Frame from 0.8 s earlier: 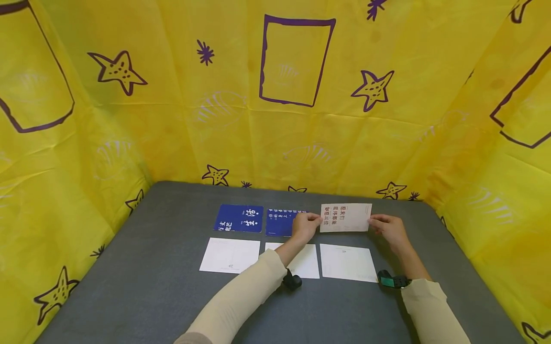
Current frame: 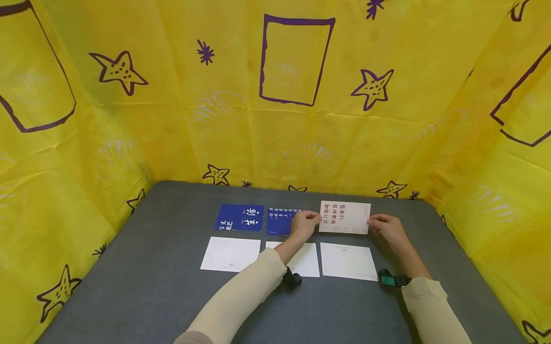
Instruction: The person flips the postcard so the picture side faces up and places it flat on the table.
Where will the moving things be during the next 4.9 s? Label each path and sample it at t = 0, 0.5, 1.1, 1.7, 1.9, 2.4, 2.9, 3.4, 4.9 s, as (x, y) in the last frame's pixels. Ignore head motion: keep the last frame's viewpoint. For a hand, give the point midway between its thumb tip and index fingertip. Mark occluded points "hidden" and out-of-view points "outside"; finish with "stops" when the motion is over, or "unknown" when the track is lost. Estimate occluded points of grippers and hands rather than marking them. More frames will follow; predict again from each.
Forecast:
left hand: (320, 218) (320, 221) (319, 219) (318, 223) (318, 224) (318, 227) (318, 228) (318, 230) (285, 236)
right hand: (367, 221) (368, 221) (365, 223) (364, 224) (365, 224) (364, 226) (364, 227) (364, 229) (341, 231)

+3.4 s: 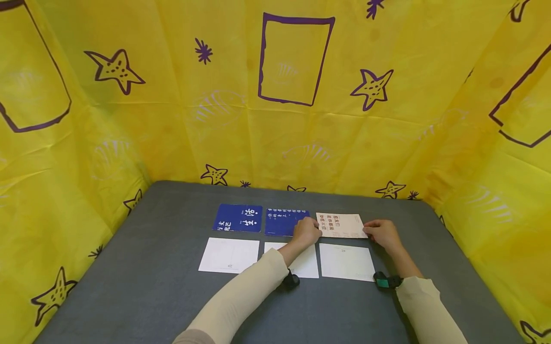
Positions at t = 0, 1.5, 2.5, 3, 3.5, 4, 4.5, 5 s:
left hand: (317, 231) (284, 237) (236, 238) (216, 242) (205, 251) (207, 253) (202, 255) (199, 252)
right hand: (363, 229) (340, 232) (285, 240) (261, 252) (253, 258) (249, 262) stops

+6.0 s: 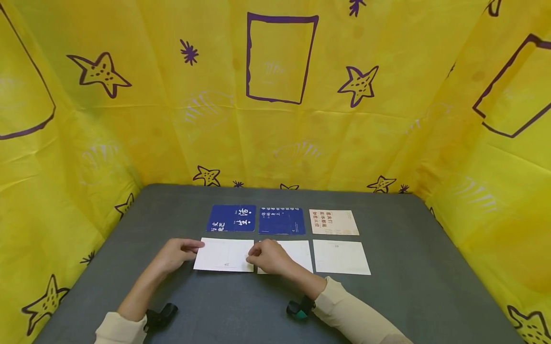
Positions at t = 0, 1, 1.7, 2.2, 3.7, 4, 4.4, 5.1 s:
right hand: (243, 262) (247, 255) (247, 252) (247, 250) stops

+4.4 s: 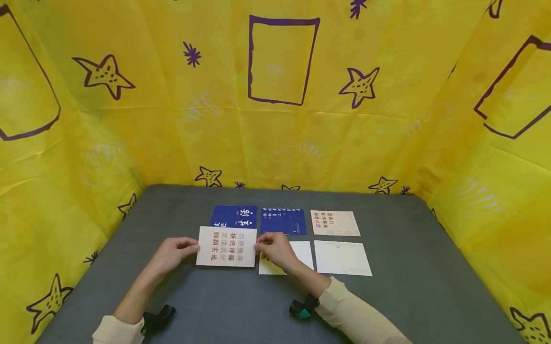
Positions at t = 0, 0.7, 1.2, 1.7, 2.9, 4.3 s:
left hand: (195, 248) (196, 250) (194, 253) (195, 255) (213, 251) (255, 257)
right hand: (251, 249) (251, 248) (249, 255) (248, 258) (261, 251) (301, 251)

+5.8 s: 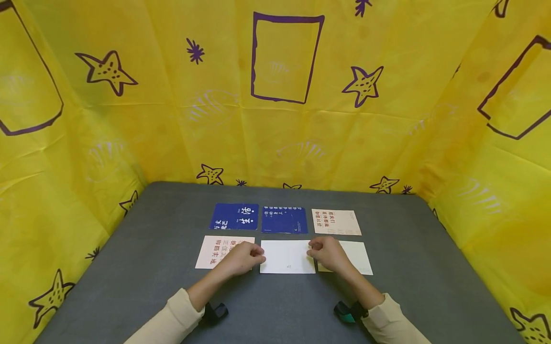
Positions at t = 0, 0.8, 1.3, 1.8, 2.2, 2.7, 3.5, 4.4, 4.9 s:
white postcard with dark text: (288, 256) (287, 254) (286, 250) (284, 247) stops
left hand: (261, 260) (258, 257) (254, 254) (254, 252) (256, 249) (255, 244) stops

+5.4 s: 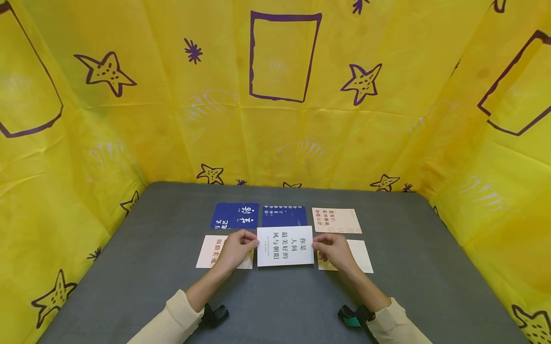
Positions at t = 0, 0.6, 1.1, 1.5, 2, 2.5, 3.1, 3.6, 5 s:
left hand: (254, 243) (255, 245) (254, 242) (256, 248) (257, 250) (270, 246) (300, 251) (314, 254) (317, 252)
right hand: (310, 246) (310, 248) (308, 248) (308, 251) (309, 253) (318, 249) (345, 244) (361, 252) (363, 253)

